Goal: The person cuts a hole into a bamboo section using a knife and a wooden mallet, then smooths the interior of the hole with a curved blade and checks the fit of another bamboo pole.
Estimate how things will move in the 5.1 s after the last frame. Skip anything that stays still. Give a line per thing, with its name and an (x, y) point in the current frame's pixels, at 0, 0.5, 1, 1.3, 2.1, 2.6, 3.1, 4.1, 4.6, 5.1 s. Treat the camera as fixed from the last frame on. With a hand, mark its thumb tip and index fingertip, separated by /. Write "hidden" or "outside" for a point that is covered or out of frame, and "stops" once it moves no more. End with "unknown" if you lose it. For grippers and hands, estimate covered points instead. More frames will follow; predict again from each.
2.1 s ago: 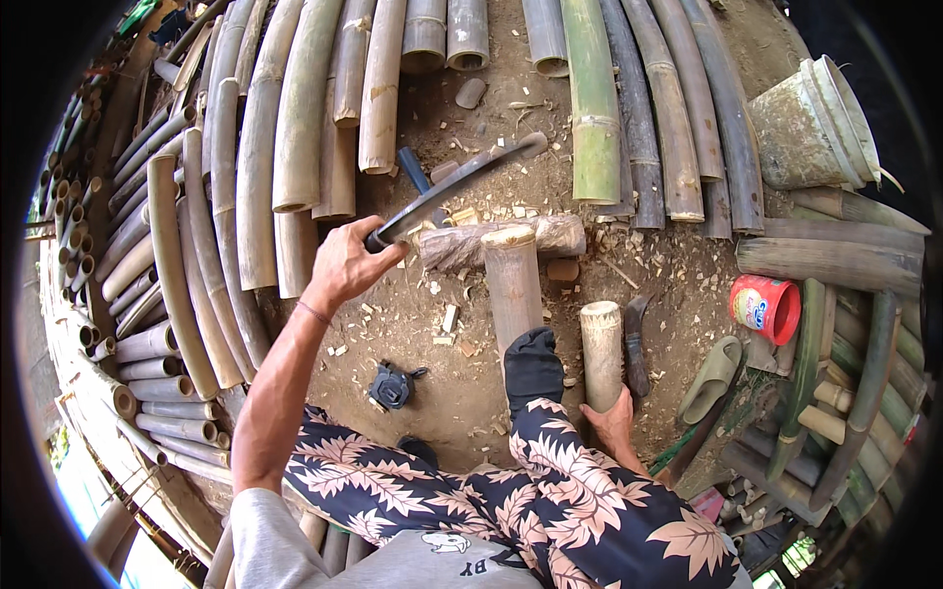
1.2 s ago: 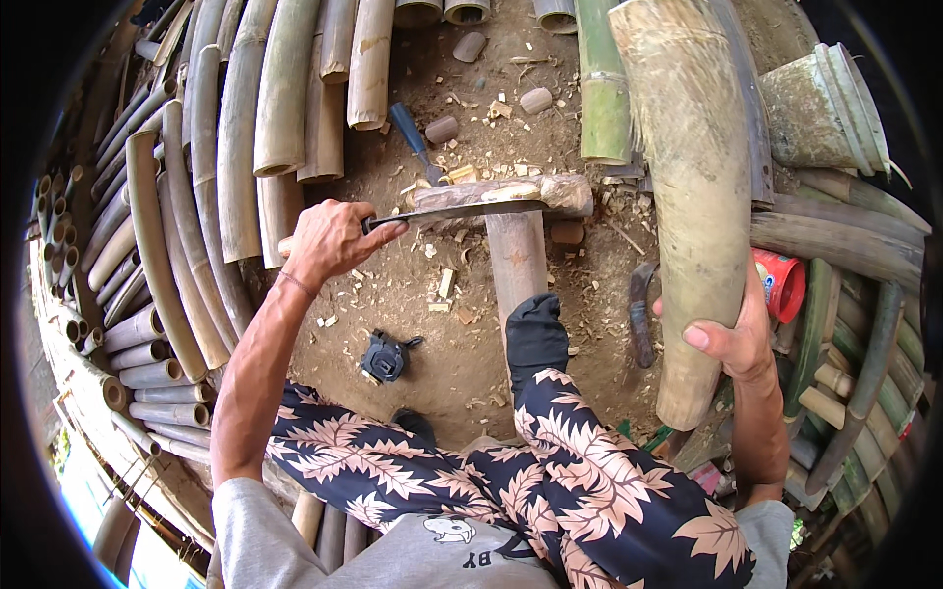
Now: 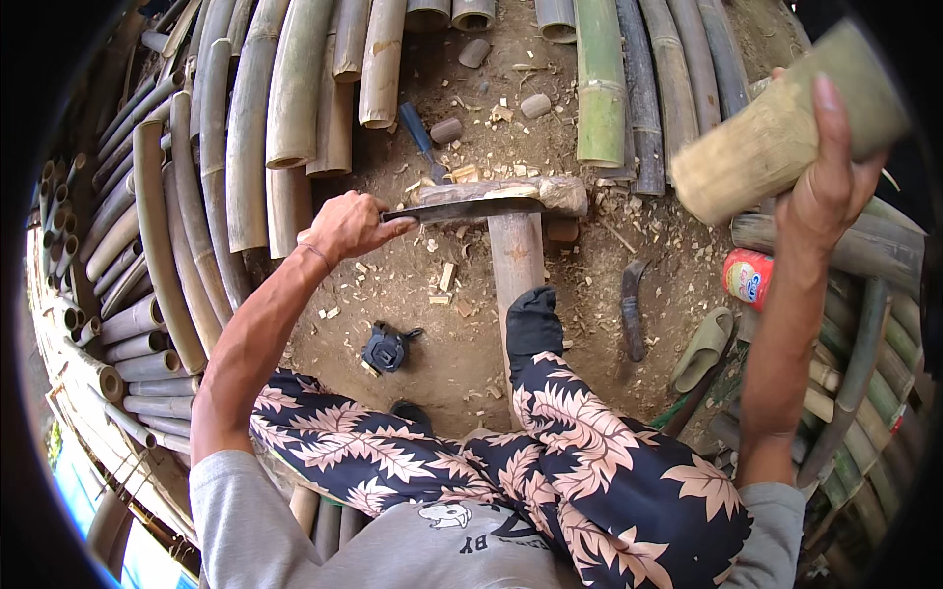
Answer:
machete with wooden handle: (423, 214) (429, 212) (430, 213) (450, 158) (430, 284) (432, 281) (422, 268) (430, 261) (427, 256) (433, 252)
pale wooden club mallet: (781, 135) (792, 155) (644, 166) (699, 193) (696, 216) (677, 220) (587, 272) (585, 287) (565, 317) (482, 437)
left hand: (413, 226)/(380, 225) (419, 227)/(388, 224) (418, 226)/(381, 224) (422, 169)/(380, 148) (395, 304)/(388, 291) (392, 302)/(387, 290) (387, 282)/(380, 276) (392, 279)/(388, 270) (392, 276)/(387, 267) (391, 261)/(385, 254)
right hand: (761, 109)/(793, 75) (731, 158)/(775, 119) (639, 271)/(672, 199) (672, 261)/(692, 195) (678, 286)/(711, 205) (660, 298)/(690, 206) (621, 292)/(595, 250) (614, 332)/(598, 295) (607, 340)/(587, 288) (566, 383)/(556, 336)

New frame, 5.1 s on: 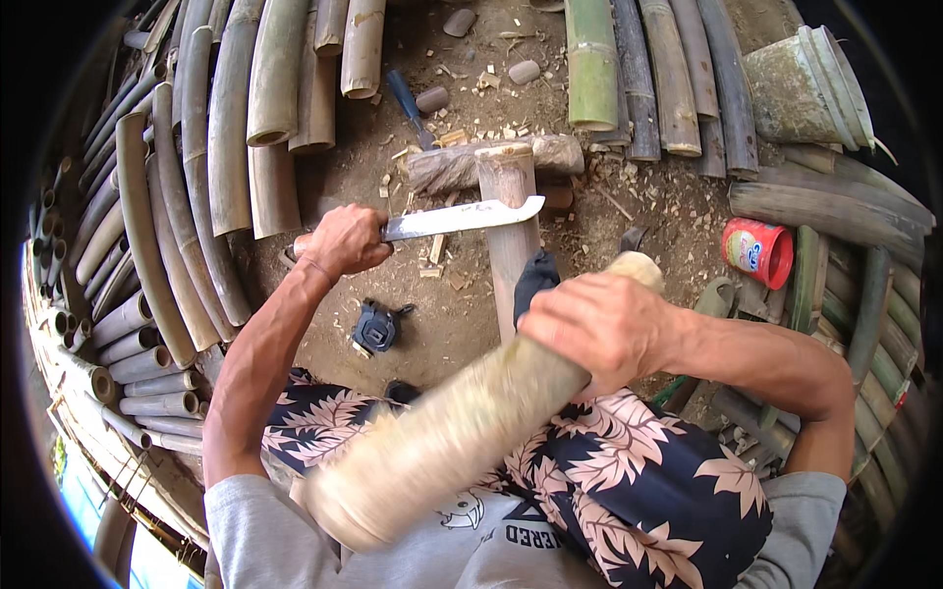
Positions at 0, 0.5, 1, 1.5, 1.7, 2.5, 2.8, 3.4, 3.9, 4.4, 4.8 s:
machete with wooden handle: (418, 225) (409, 227) (413, 219) (417, 233) (412, 168) (414, 170) (417, 175) (416, 181) (420, 269) (413, 226) (405, 219)
pale wooden club mallet: (479, 412) (566, 220) (573, 263) (630, 259) (692, 210) (663, 99) (573, 156) (674, 88) (680, 117) (558, 231) (563, 224)
left hand: (375, 238)/(369, 231) (378, 242)/(373, 234) (381, 240)/(375, 228) (398, 237)/(370, 231) (385, 183)/(345, 190) (384, 184)/(343, 193) (391, 181)/(352, 186) (393, 192)/(348, 206) (382, 269)/(368, 247) (375, 244)/(364, 228) (382, 229)/(363, 222)
right hand: (564, 351)/(552, 298) (616, 280)/(600, 238) (624, 295)/(612, 232) (660, 353)/(672, 274) (690, 312)/(700, 234) (640, 137)/(680, 64) (592, 207)/(610, 123) (635, 119)/(682, 62) (645, 184)/(700, 109) (608, 236)/(565, 189) (607, 247)/(571, 191)

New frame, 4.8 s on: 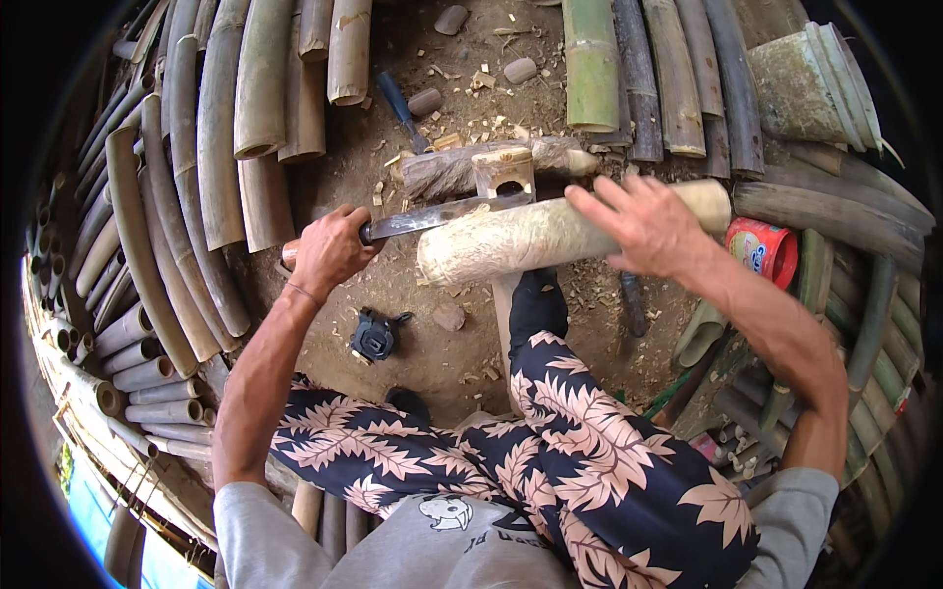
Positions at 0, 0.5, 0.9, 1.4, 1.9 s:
machete with wooden handle: (404, 224) (396, 98) (443, 67) stops
pale wooden club mallet: (567, 233) (578, 306) stops
small dark curved knife: (632, 297) (632, 297) (674, 260) (591, 49) (524, 126)
left hand: (381, 234)/(361, 227) (396, 143)/(374, 124) (445, 145)/(428, 128) (550, 214)/(596, 213) (520, 249)/(512, 290)
right hand: (612, 256)/(577, 199) (587, 331)/(615, 301) (637, 301)/(651, 272) (602, 231)/(592, 208) (517, 295)/(519, 268)

